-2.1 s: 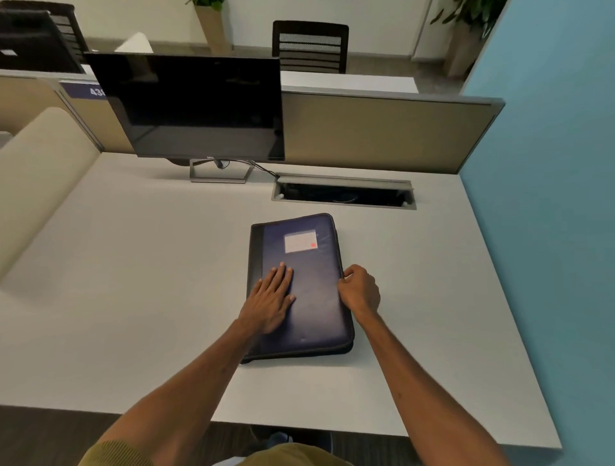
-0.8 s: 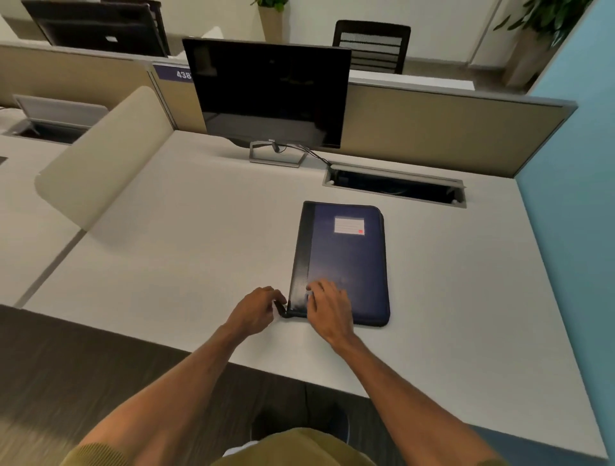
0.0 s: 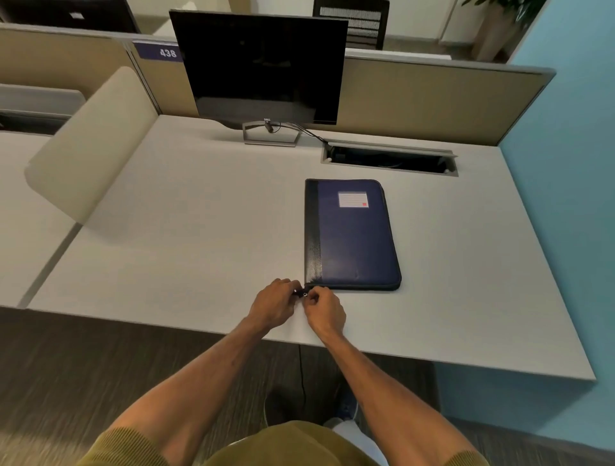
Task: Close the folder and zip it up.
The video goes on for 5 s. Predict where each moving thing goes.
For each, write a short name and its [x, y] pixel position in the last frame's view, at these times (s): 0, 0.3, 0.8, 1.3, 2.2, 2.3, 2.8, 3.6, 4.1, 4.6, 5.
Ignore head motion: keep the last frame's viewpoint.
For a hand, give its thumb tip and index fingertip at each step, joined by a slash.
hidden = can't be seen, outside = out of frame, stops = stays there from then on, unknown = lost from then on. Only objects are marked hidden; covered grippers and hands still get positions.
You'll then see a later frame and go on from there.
navy blue zip folder: [351, 233] [350, 233] [352, 232] [356, 233] [351, 233] [351, 233] [352, 233] [351, 227] [342, 222] [331, 220] [330, 222]
left hand: [295, 293]/[298, 290] [298, 287]/[293, 287] [293, 287]/[289, 284] [318, 290]/[319, 256] [302, 290]/[315, 256] [309, 292]/[315, 255] [396, 294]/[396, 256] [394, 268]/[380, 252] [375, 273]/[360, 238] [351, 288]/[345, 247] [347, 290]/[342, 248]
right hand: [305, 297]/[308, 295] [306, 294]/[310, 292] [333, 291]/[338, 295] [343, 294]/[348, 298] [399, 294]/[400, 296] [398, 293]/[399, 294] [396, 286]/[399, 283] [397, 264]/[397, 265] [374, 276]/[375, 275] [350, 279]/[349, 279] [349, 286]/[348, 284]

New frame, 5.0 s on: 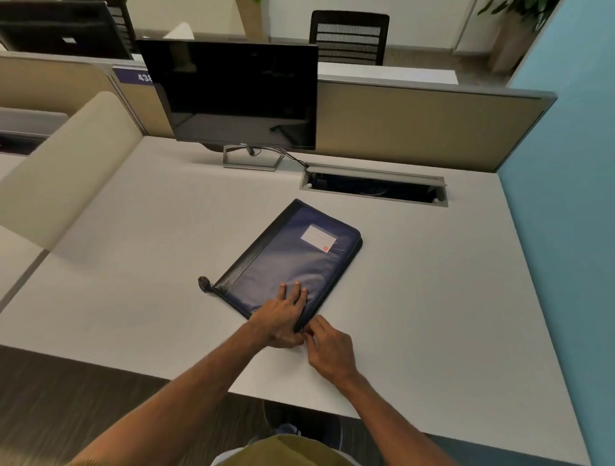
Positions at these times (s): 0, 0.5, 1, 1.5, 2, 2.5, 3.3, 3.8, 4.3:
navy blue zip folder: [290, 262] [293, 267] [289, 267] [290, 266] [289, 267] [288, 273] [285, 273] stops
left hand: [305, 338]/[305, 289] [290, 318]/[288, 293] [273, 319]/[271, 335] [275, 324]/[265, 335] [271, 324]/[262, 332] [262, 331]/[254, 340] [330, 284]/[324, 255] [344, 276]/[338, 243] [342, 273]/[335, 242]
right hand: [306, 335]/[306, 332] [321, 325]/[323, 326] [302, 333]/[305, 332] [291, 340]/[294, 340] [318, 311]/[320, 311] [359, 270]/[359, 270] [360, 270]/[359, 270] [365, 263]/[364, 261] [361, 240]/[360, 240]

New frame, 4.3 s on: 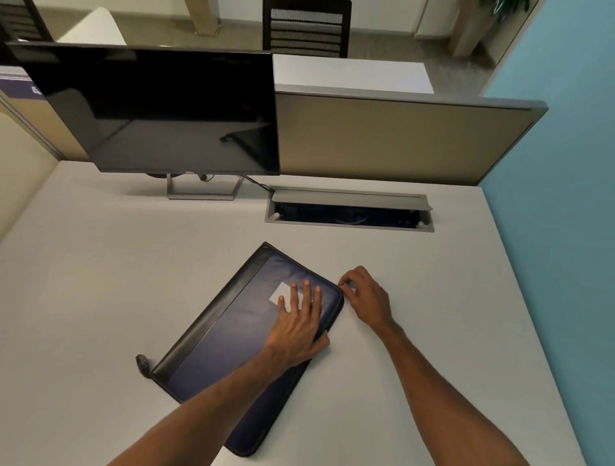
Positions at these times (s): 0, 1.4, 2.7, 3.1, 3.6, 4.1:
navy blue zip folder: [251, 339] [254, 340] [265, 342] [264, 346] [264, 357] [271, 353]
left hand: [324, 333]/[313, 291] [310, 282]/[312, 274] [277, 270]/[267, 258] [271, 274]/[263, 258] [232, 317]/[221, 309] [229, 337]/[219, 321]
right hand: [343, 286]/[342, 287] [349, 292]/[348, 293] [279, 243]/[279, 244] [288, 249]/[287, 242] [315, 337]/[331, 358] [315, 352]/[335, 346]

